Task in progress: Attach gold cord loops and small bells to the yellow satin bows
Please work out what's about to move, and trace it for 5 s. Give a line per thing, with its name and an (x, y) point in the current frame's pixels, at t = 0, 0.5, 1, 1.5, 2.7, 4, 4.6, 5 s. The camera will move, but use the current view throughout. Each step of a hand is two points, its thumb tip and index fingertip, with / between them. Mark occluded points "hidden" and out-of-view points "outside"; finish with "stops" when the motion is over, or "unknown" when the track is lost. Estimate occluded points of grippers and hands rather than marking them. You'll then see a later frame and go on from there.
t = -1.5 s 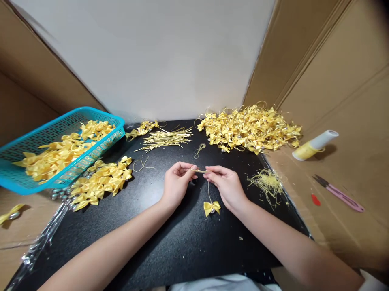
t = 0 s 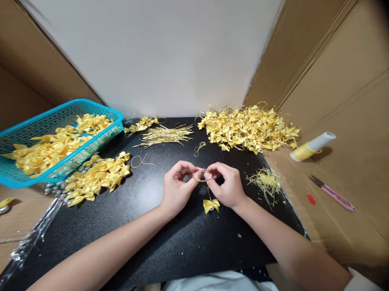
yellow satin bow with small bell: (211, 205) (211, 205) (212, 203) (214, 182) (213, 182) (211, 182) (210, 175) (206, 168)
gold cord loop: (202, 176) (207, 175) (206, 175) (218, 188) (219, 192) (208, 184) (206, 178) (200, 173)
left hand: (203, 173)/(195, 172) (205, 194)/(195, 203) (217, 205)/(206, 209) (215, 186)/(211, 193) (215, 188)/(212, 185) (213, 187)/(208, 189) (211, 180)/(205, 183) (207, 171)/(203, 172)
right hand: (207, 174)/(207, 177) (211, 176)/(212, 183) (210, 178)/(211, 184) (218, 183)/(221, 191) (221, 186)/(222, 193) (218, 186)/(218, 191) (220, 186)/(218, 194) (227, 187)/(225, 193)

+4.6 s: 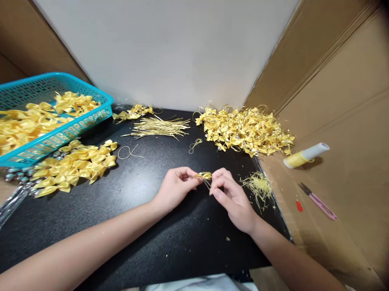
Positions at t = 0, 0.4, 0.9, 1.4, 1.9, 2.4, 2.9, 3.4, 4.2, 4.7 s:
yellow satin bow with small bell: (204, 175) (201, 168) (204, 176) (216, 194) (207, 178) (208, 179) (208, 180) stops
gold cord loop: (200, 178) (194, 172) (193, 177) (204, 196) (197, 179) (198, 178) (199, 183) (198, 183) (198, 180) (198, 179)
left hand: (205, 180)/(198, 183) (202, 171)/(197, 172) (205, 178)/(198, 178) (215, 199)/(207, 199) (205, 183)/(200, 183) (207, 184)/(201, 185) (208, 184)/(200, 189) (209, 187)/(200, 190) stops
right hand: (214, 188)/(211, 196) (222, 191)/(220, 197) (226, 172)/(225, 175) (212, 174)/(210, 176) (217, 184)/(216, 184) (215, 185)/(213, 190) (215, 186)/(214, 191) (210, 187)/(211, 191) (215, 187)/(216, 195) (214, 187)/(215, 193)

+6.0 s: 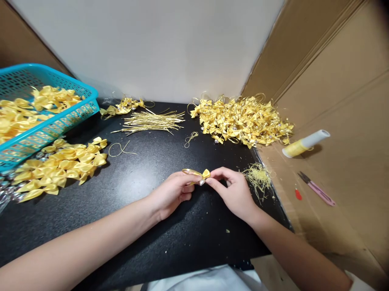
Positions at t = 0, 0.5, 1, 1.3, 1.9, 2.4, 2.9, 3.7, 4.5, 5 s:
gold cord loop: (192, 172) (193, 172) (198, 175) (199, 176) (197, 172) (197, 170) (198, 170) (200, 166) stops
left hand: (206, 179)/(198, 183) (203, 177)/(195, 181) (202, 177)/(198, 181) (203, 178)/(200, 182) (203, 170)/(199, 173) (200, 171)/(193, 175) (203, 175)/(199, 176) (206, 182)/(203, 177) (206, 179)/(199, 179) (204, 176)/(197, 180)
right hand: (207, 180)/(207, 182) (208, 177)/(208, 180) (207, 179)/(208, 178) (209, 176)/(206, 181) (228, 172)/(227, 174) (232, 171)/(229, 172) (223, 174)/(217, 173) (214, 175)/(211, 179) (213, 177)/(211, 184) (212, 177)/(209, 183)

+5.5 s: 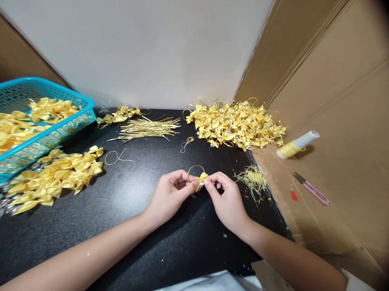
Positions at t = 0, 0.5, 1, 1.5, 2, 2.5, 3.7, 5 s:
left hand: (201, 183)/(193, 187) (198, 179)/(194, 183) (198, 182)/(195, 182) (196, 181)/(193, 186) (196, 182)/(194, 186) (196, 182)/(194, 188) (195, 186)/(195, 190) (200, 190)/(201, 192)
right hand: (206, 181)/(204, 187) (205, 180)/(203, 184) (204, 181)/(201, 185) (204, 184)/(200, 188) (200, 189)/(203, 190) (201, 188)/(207, 193) (203, 184)/(203, 186) (212, 174)/(213, 175)

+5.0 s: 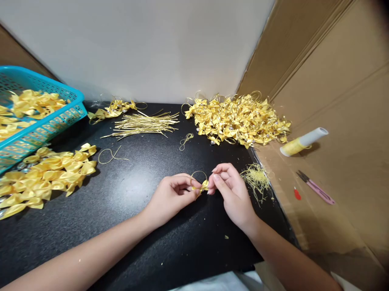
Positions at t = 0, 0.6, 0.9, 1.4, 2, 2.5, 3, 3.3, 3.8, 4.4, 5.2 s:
yellow satin bow with small bell: (202, 187) (201, 188) (200, 188) (201, 190) (203, 187) (200, 195) (192, 185) (195, 186) (197, 185) stops
gold cord loop: (199, 179) (197, 187) (195, 185) (197, 179) (199, 182) (195, 197) (185, 190) (186, 191) (191, 190) (191, 190) (195, 191)
left hand: (201, 191)/(202, 193) (201, 191)/(197, 191) (199, 192)/(195, 193) (195, 184)/(192, 175) (202, 184)/(199, 185) (204, 188)/(201, 190) (195, 178)/(195, 175) (199, 180)/(197, 172) (198, 181)/(199, 184) (195, 183)/(198, 185) (194, 177)/(197, 180)
right hand: (213, 174)/(214, 175) (216, 180)/(214, 179) (215, 185)/(212, 184) (204, 176)/(203, 178) (200, 167)/(202, 167) (202, 166)/(204, 165) (200, 174)/(199, 176) (201, 174)/(198, 180) (198, 176)/(197, 175) (197, 181)/(201, 183) (198, 176)/(202, 180)

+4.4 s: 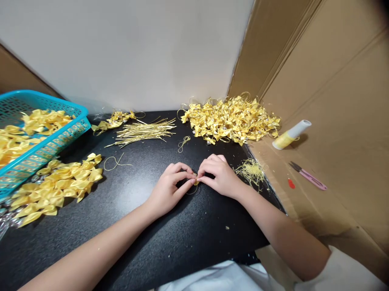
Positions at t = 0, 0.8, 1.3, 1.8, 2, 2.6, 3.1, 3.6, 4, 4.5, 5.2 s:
gold cord loop: (191, 188) (195, 188) (196, 187) (198, 185) (198, 185) (198, 192) (198, 192) (199, 189) (200, 186) (200, 186) (194, 186)
left hand: (195, 180)/(198, 182) (193, 175)/(196, 178) (192, 176)/(196, 176) (192, 176)/(191, 178) (189, 173)/(189, 175) (193, 176)/(191, 178) (193, 183)/(192, 185) (196, 181)/(193, 185) (191, 179)/(190, 183) (190, 175)/(189, 179) (195, 175)/(190, 176)

